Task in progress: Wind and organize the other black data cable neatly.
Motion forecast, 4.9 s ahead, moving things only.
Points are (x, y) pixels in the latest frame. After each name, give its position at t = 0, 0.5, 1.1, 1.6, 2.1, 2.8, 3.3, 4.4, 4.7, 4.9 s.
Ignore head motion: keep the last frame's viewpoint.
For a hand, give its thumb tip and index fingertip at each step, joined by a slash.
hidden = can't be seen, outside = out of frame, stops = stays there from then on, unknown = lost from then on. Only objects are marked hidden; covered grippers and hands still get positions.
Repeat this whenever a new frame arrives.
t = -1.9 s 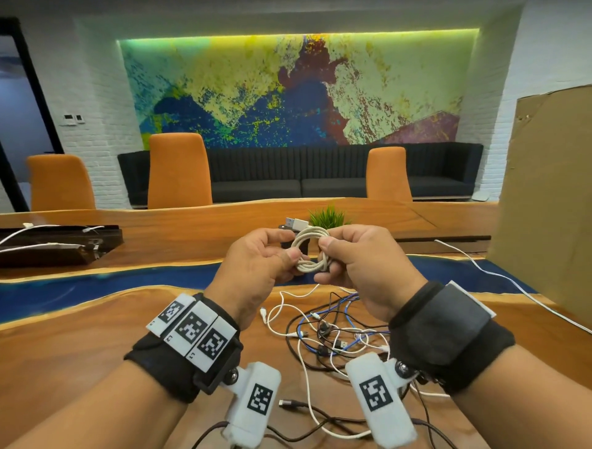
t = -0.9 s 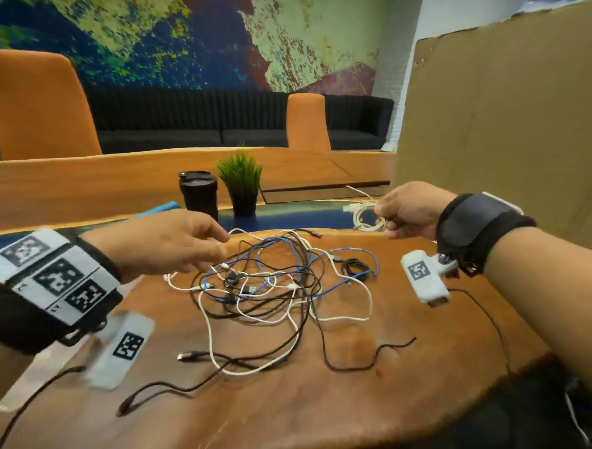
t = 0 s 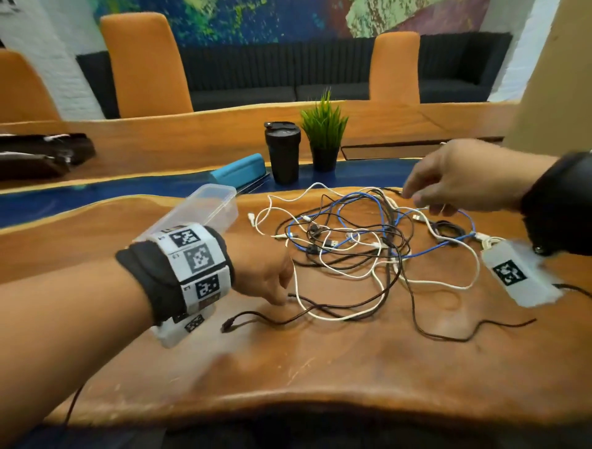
long black data cable: (278, 321) (304, 255) (303, 73) outside outside (297, 110) (280, 117) (296, 112) (276, 94) (284, 112)
left hand: (288, 300)/(275, 294) (288, 247)/(282, 252) (173, 10)/(183, 26) (286, 144)/(285, 141) (317, 178)/(323, 177) (283, 84)/(298, 99) (264, 53)/(283, 56) (288, 106)/(300, 125) (262, 48)/(291, 53) (271, 111)/(284, 130)
right hand: (411, 201)/(405, 201) (314, 272)/(321, 266) (367, 114)/(364, 125) outside outside (388, 135)/(356, 132) (299, 145)/(296, 161) (311, 72)/(313, 74) (290, 147)/(292, 166) (287, 113)/(290, 129)

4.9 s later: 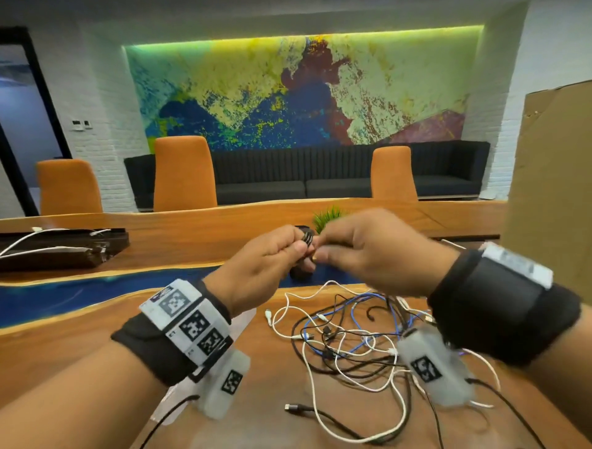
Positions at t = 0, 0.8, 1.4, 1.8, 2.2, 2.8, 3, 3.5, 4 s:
long black data cable: (308, 241) (308, 245) (319, 257) (320, 264) (298, 262) (311, 272) (312, 268) (307, 250) (300, 251)
left hand: (299, 244)/(309, 257) (302, 242)/(311, 260) (307, 237)/(307, 242) (306, 263)/(307, 252) (281, 255)/(287, 251) (295, 266)/(298, 258) (295, 261)/(299, 252) (288, 247)/(292, 240) (278, 245)/(285, 241)
right hand: (314, 252)/(316, 262) (313, 245)/(314, 256) (321, 233)/(313, 244) (320, 239)/(315, 256) (343, 266)/(345, 274) (333, 243)/(329, 243) (322, 252)/(312, 254) (305, 271)/(296, 261) (344, 260)/(345, 265)

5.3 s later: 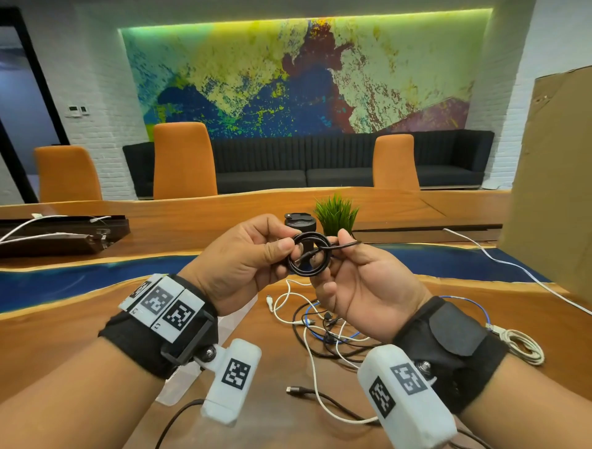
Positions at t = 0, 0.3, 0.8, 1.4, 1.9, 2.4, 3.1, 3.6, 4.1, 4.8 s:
long black data cable: (309, 254) (306, 256) (314, 246) (318, 261) (318, 257) (313, 256) (321, 283) (324, 277) (327, 262) (318, 256)
left hand: (292, 241)/(295, 234) (288, 245)/(293, 238) (295, 240)/(301, 233) (303, 242)/(309, 240) (308, 243)/(313, 245) (306, 233)/(309, 226) (319, 249)/(323, 252) (328, 265)/(329, 234) (327, 247)/(345, 236) (313, 236)/(321, 245)
right hand: (339, 232)/(320, 243) (330, 238)/(307, 249) (305, 257)/(298, 255) (310, 272)/(315, 276) (323, 258)/(320, 259) (318, 255)/(319, 251) (317, 258)/(323, 268) (322, 232)/(335, 243) (336, 232)/(325, 244) (323, 260)/(320, 238)

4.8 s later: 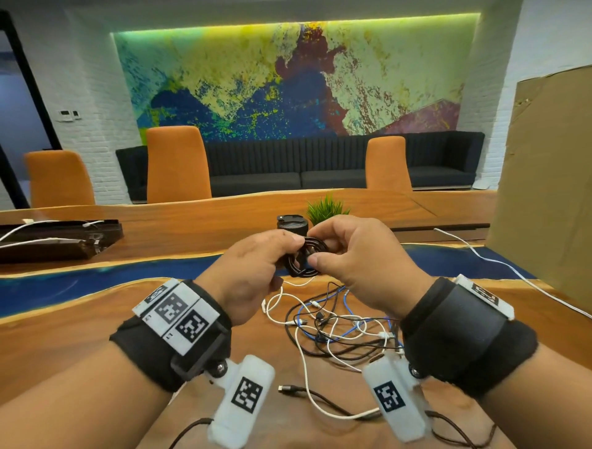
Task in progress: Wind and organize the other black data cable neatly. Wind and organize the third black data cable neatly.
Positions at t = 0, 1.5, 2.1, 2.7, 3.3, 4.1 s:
long black data cable: (305, 256) (381, 262) (498, 336) (484, 346) stops
short black data cable: hidden hidden hidden (372, 325) (393, 220) (371, 187)
left hand: (300, 236)/(308, 245) (349, 259)/(340, 256) (345, 338)/(345, 336) (363, 330)/(360, 330) (366, 236)/(369, 242) (286, 238)/(297, 244)
right hand: (310, 259)/(307, 238) (383, 254)/(379, 252) (512, 336)/(507, 335) (506, 319)/(517, 331) (387, 243)/(383, 215) (393, 184)/(384, 191)

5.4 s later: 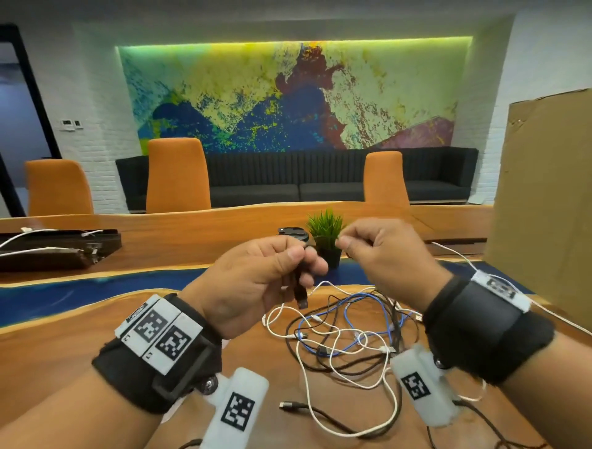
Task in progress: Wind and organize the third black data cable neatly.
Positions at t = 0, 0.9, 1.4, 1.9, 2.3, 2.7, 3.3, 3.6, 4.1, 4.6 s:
short black data cable: (307, 264) (296, 250) (309, 249) (295, 257) (310, 264) (306, 266) (290, 257) (305, 271) (302, 279) (318, 290)
left hand: (302, 251)/(314, 260) (280, 240)/(291, 248) (293, 243)/(306, 253) (269, 243)/(286, 256) (295, 261)/(303, 267) (295, 259)/(303, 265) (273, 242)/(283, 243) (295, 258)/(305, 270) (301, 257)/(292, 227) (313, 270)/(323, 265)
right hand: (340, 239)/(332, 246) (337, 288)/(329, 291) (321, 253)/(314, 255) (355, 266)/(351, 267) (343, 267)/(338, 263) (318, 271)/(305, 265) (300, 309)/(301, 305) (311, 271)/(309, 273) (307, 273)/(306, 268) (327, 270)/(324, 277)

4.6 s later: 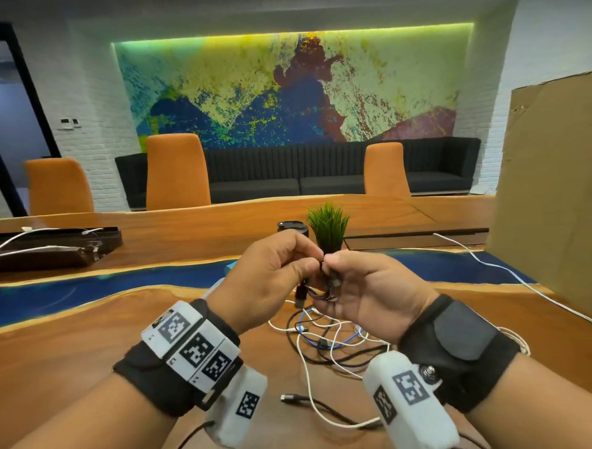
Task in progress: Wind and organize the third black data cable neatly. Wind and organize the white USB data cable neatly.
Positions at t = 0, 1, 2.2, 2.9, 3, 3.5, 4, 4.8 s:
short black data cable: (316, 282) (336, 292) (410, 293) (503, 354) (499, 354) hidden hidden (491, 363)
short white USB cable: (352, 346) (352, 346) (352, 346) (352, 346) (352, 346) (347, 345) (331, 333) (342, 216)
left hand: (311, 263)/(321, 258) (328, 267)/(333, 246) (349, 290)/(346, 285) (312, 341)/(306, 333) (305, 339)/(304, 335) (302, 311)/(302, 306) (300, 291)/(300, 288) (309, 254)/(320, 274)
right hand: (325, 263)/(322, 269) (344, 274)/(338, 269) (412, 278)/(406, 275) (520, 354)/(521, 354) (515, 350)/(515, 351) (402, 319)/(399, 319) (383, 371)/(380, 363) (367, 191)/(360, 206)

